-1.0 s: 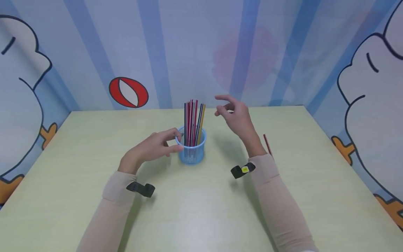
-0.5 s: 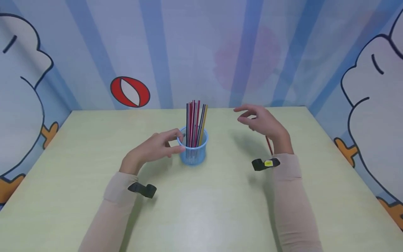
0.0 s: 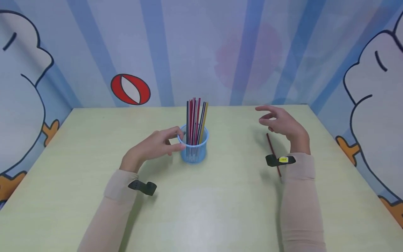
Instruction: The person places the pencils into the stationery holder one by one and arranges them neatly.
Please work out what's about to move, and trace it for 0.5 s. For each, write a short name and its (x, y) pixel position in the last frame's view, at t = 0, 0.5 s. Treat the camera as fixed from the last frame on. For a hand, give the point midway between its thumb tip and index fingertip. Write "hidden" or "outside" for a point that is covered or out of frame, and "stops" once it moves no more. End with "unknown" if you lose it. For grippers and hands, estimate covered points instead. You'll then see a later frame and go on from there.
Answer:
right hand: (252, 115) (261, 124)

